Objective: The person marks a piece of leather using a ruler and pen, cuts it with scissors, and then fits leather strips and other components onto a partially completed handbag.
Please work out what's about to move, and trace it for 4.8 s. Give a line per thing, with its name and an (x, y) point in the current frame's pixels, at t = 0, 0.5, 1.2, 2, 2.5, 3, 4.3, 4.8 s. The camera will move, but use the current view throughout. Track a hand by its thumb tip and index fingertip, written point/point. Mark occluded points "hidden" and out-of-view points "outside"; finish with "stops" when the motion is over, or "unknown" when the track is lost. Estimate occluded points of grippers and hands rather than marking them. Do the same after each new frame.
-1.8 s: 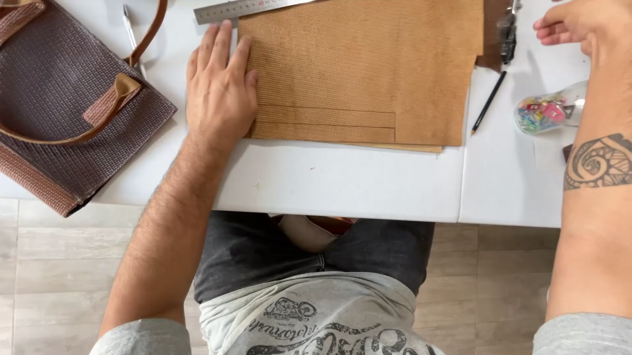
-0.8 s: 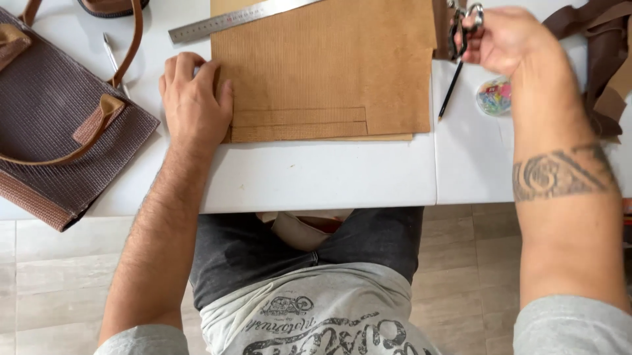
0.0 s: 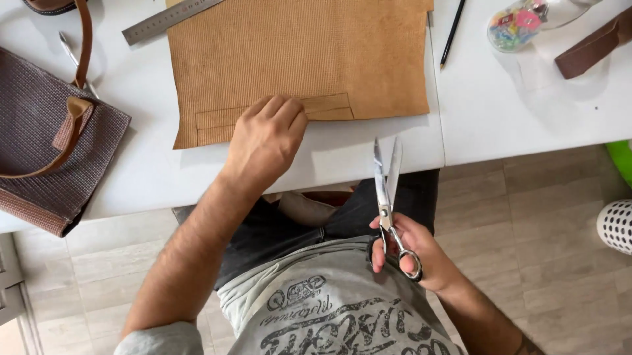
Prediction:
large metal scissors: (387, 212) (367, 213) (368, 208) (364, 188) (365, 188) (365, 191) (363, 187) (364, 178)
tan textured leather sheet: (301, 54) (305, 81) (309, 85) (307, 96) stops
steel ruler: (188, 12) (225, 48) stops
left hand: (300, 114)/(297, 123) (332, 197)/(342, 190) (344, 142)/(354, 172) (347, 152)/(362, 175) (349, 153)/(364, 177) (350, 154)/(364, 179) (350, 154)/(364, 179) (350, 153)/(359, 183)
right hand: (406, 275)/(371, 225) (357, 253)/(355, 231) (360, 242)/(356, 228) (353, 216)/(353, 216) (354, 214)/(356, 218) (355, 214)/(354, 216) (354, 216)/(353, 213) (353, 202)/(351, 207)

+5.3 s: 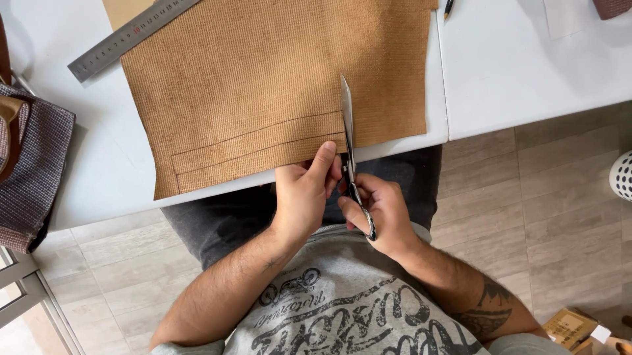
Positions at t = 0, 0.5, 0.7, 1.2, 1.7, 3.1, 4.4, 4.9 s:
large metal scissors: (352, 165) (351, 156) (351, 157) (378, 233) (383, 195) (347, 184) (337, 184) (332, 182)
tan textured leather sheet: (279, 75) (280, 76) (282, 77) (264, 85) (244, 93) (237, 100) (232, 104) (231, 104)
steel ruler: (143, 28) (143, 28) (143, 28) (91, 30) outside hidden hidden (218, 30)
left hand: (331, 140)/(342, 176) (331, 144)/(338, 182) (332, 144)/(338, 182) (296, 165)/(296, 209) (274, 178)/(277, 224) (271, 184)/(274, 224) (258, 184)/(268, 226) (257, 185)/(267, 225)
right hand: (340, 200)/(341, 201) (340, 189)/(341, 197) (339, 190)/(339, 196) (386, 273)/(378, 258) (407, 230)/(402, 221) (369, 204)/(389, 187) (359, 208)/(355, 197) (353, 201)/(367, 190)

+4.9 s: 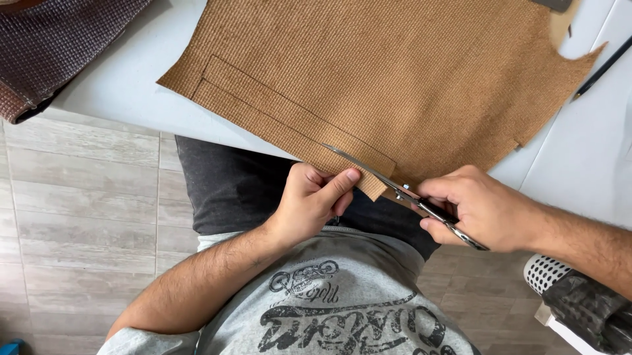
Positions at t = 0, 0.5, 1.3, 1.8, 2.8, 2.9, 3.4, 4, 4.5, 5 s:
large metal scissors: (405, 194) (406, 197) (396, 190) (398, 190) (389, 182) (388, 181) (388, 182) (390, 183) (381, 178) (383, 181)
left hand: (356, 170)/(340, 215) (357, 170)/(339, 215) (346, 167)/(334, 211) (346, 167)/(333, 210) (334, 160)/(323, 204) (334, 160)/(325, 199) (335, 162)/(320, 208) (323, 158)/(312, 204) stops
right hand: (420, 223)/(443, 219) (425, 221)/(453, 218) (414, 224)/(424, 210) (415, 218)/(436, 215) (408, 217)/(416, 205) (405, 216)/(417, 203) (409, 210)/(433, 205) (408, 220)/(418, 209) (406, 206)/(424, 203) (405, 206)/(428, 205)

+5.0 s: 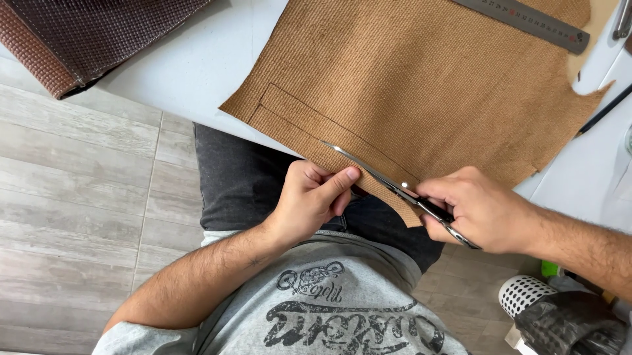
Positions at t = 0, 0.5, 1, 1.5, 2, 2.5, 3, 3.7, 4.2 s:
large metal scissors: (403, 193) (401, 189) (393, 184) (394, 186) (394, 185) (385, 178) (386, 180) (379, 175) (378, 175)
left hand: (357, 167)/(338, 211) (344, 158)/(330, 210) (343, 159)/(331, 212) (345, 158)/(331, 212) (328, 152)/(319, 202) (328, 151)/(319, 204) (330, 152)/(321, 206) (323, 147)/(313, 204) (322, 148)/(313, 204)
right hand: (422, 219)/(445, 220) (425, 224)/(415, 212) (406, 213)/(418, 212) (406, 214)/(434, 214) (413, 214)/(416, 205) (404, 204)/(408, 203) (408, 206)/(431, 207) (401, 207)/(419, 202) (403, 203)/(429, 199)

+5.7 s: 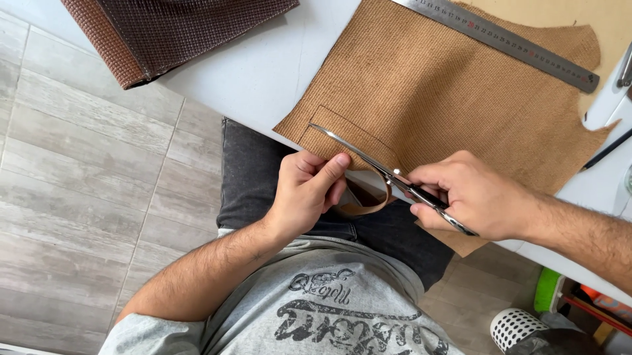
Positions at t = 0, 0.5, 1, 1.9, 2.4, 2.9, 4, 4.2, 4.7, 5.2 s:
large metal scissors: (393, 178) (396, 179) (384, 172) (387, 173) (391, 175) (378, 166) (366, 162) (364, 160) (373, 132) (477, 201)
tan textured leather sheet: (446, 110) (446, 109) (448, 109) (448, 109) (450, 108) (449, 108) (452, 112) (452, 110) (473, 111) (473, 111)
narrow tan leather strip: hidden hidden hidden hidden hidden hidden hidden hidden (352, 199) (443, 123)
left hand: (346, 154)/(336, 190) (332, 147)/(339, 156) (335, 151)/(349, 154) (336, 151)/(350, 158) (327, 148)/(321, 184) (330, 146)/(320, 183) (335, 150)/(335, 184) (332, 146)/(332, 183) (340, 158)/(332, 184) (469, 123)/(460, 149)
right hand: (412, 210)/(435, 207) (413, 212)/(431, 210) (404, 208)/(408, 201) (407, 203)/(425, 201) (409, 204)/(431, 203) (397, 202)/(406, 195) (389, 190)/(388, 183) (385, 187)/(384, 181) (382, 180)/(382, 160) (452, 246)/(448, 218)

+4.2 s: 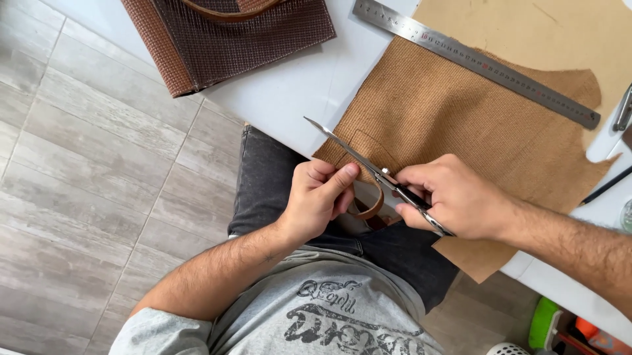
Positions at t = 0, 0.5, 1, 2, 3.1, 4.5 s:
large metal scissors: (382, 177) (396, 152) (487, 224) (583, 210) (567, 207) (553, 203)
tan textured leather sheet: (464, 138) (484, 141) stops
narrow tan leather strip: hidden (373, 212) (467, 149) outside outside (604, 171)
left hand: (355, 162)/(352, 197) (365, 174)/(355, 197) (490, 151)/(480, 173) outside/(629, 187) outside/(605, 182) (603, 180)/(571, 184)
right hand: (400, 204)/(400, 199) (402, 197)/(402, 179) (462, 265)/(458, 238) (541, 245)/(547, 221) (530, 243)/(530, 220) (517, 233)/(520, 221)

